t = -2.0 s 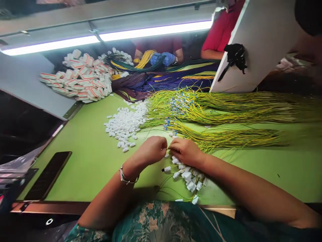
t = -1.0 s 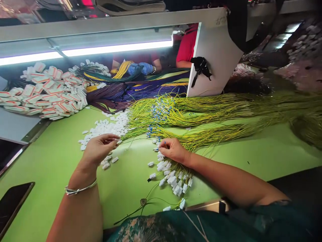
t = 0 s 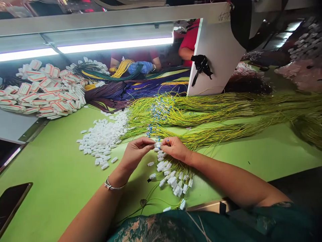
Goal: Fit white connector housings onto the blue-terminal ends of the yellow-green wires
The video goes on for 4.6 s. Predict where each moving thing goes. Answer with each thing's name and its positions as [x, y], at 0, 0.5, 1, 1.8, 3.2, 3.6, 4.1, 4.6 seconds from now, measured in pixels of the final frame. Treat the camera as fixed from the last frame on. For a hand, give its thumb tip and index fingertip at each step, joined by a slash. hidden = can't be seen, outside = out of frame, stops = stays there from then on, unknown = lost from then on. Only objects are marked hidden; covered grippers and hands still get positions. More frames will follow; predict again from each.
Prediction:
white connector housing: [151, 163] [151, 163] [151, 163] [150, 163] [153, 144] [154, 146] [155, 145] [158, 146]
left hand: [156, 146]/[155, 143] [155, 146]/[152, 143] [155, 145]/[152, 143] [153, 158]/[151, 158] [152, 145]/[152, 141] [153, 145]/[154, 141] [153, 145]/[153, 143] [157, 147]/[156, 145]

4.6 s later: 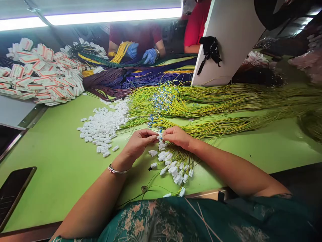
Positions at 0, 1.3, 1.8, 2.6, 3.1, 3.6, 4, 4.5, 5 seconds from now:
bundle of wires with white housings: [176, 167] [176, 167] [176, 167] [176, 165] [176, 166] [179, 168] [182, 169] [187, 173] [179, 168]
left hand: [158, 137]/[157, 135] [158, 143]/[157, 141] [153, 136]/[155, 135] [162, 153]/[161, 156] [158, 139]/[159, 137] [166, 154]/[168, 160] [169, 155]/[170, 162] [171, 163]/[174, 164] [117, 150]/[119, 151]
right hand: [163, 138]/[164, 143] [163, 137]/[164, 138] [168, 138]/[168, 142] [173, 125]/[173, 129] [171, 133]/[170, 135] [166, 139]/[168, 139] [171, 134]/[170, 136] [173, 141]/[172, 142] [171, 139]/[172, 141]

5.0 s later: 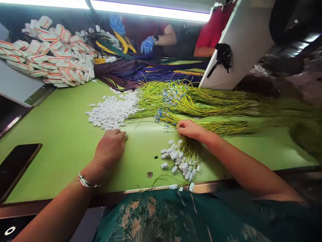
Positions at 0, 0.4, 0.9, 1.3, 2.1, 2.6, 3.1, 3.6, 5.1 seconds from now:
white connector housing: [125, 136] [149, 129] [169, 129] [170, 130] [172, 131] [172, 133] hidden hidden hidden
left hand: [127, 136]/[127, 138] [153, 131]/[152, 128] [169, 129]/[168, 127] [170, 130]/[169, 128] [173, 130]/[169, 129] [174, 133]/[172, 133] [150, 132]/[153, 134] [131, 129]/[134, 126] [172, 131]/[169, 127]

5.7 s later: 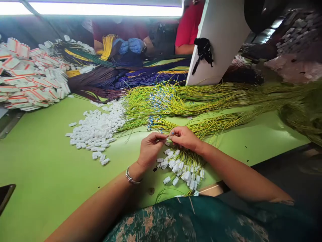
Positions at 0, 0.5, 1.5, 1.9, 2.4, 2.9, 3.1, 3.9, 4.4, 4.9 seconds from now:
white connector housing: hidden [110, 154] [159, 136] [161, 138] [164, 138] [163, 137] [163, 138] [168, 147] hidden hidden
yellow-green wire with blue terminal: hidden [168, 135] [169, 137] [168, 139] [168, 138] [168, 137] [167, 139] [170, 144] hidden hidden
left hand: [166, 140]/[167, 139] [117, 156]/[121, 152] [159, 133]/[157, 133] [162, 135]/[160, 137] [163, 135]/[161, 138] [163, 133]/[160, 138] [164, 134]/[161, 139] [165, 146]/[167, 147] [173, 157]/[175, 162] [112, 143]/[114, 142]

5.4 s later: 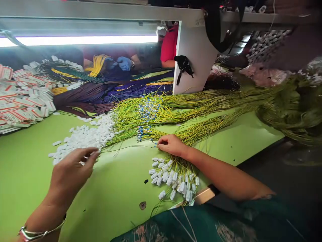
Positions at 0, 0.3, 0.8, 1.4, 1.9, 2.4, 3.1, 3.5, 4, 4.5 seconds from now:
white connector housing: [98, 153] [142, 142] [151, 144] [153, 145] [158, 146] [156, 147] hidden hidden hidden hidden
white connector housing: hidden hidden hidden hidden hidden hidden hidden hidden [130, 161] [150, 147]
left hand: [100, 153]/[99, 151] [143, 141]/[142, 139] [152, 145]/[152, 143] [153, 147]/[150, 142] [157, 148]/[156, 148] [155, 150]/[154, 151] [77, 144]/[86, 141] [91, 152]/[94, 145] [131, 162]/[133, 161] [150, 148]/[150, 144]

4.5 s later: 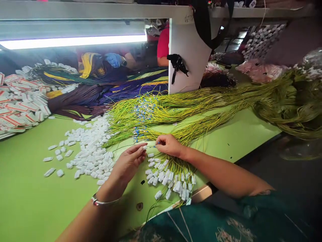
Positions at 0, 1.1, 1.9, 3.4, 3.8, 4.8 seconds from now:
white connector housing: [145, 147] [152, 151] hidden hidden hidden hidden
white connector housing: hidden hidden [122, 155] [152, 153] hidden hidden
left hand: [145, 148]/[145, 144] [152, 147]/[151, 152] [120, 157]/[124, 154] [152, 155]/[150, 155] [146, 151]/[148, 148] [147, 150]/[147, 151]
right hand: [157, 147]/[157, 148] [158, 150]/[157, 151] [155, 148]/[155, 150] [159, 153]/[158, 154] [155, 142]/[154, 141] [157, 141]/[156, 140]

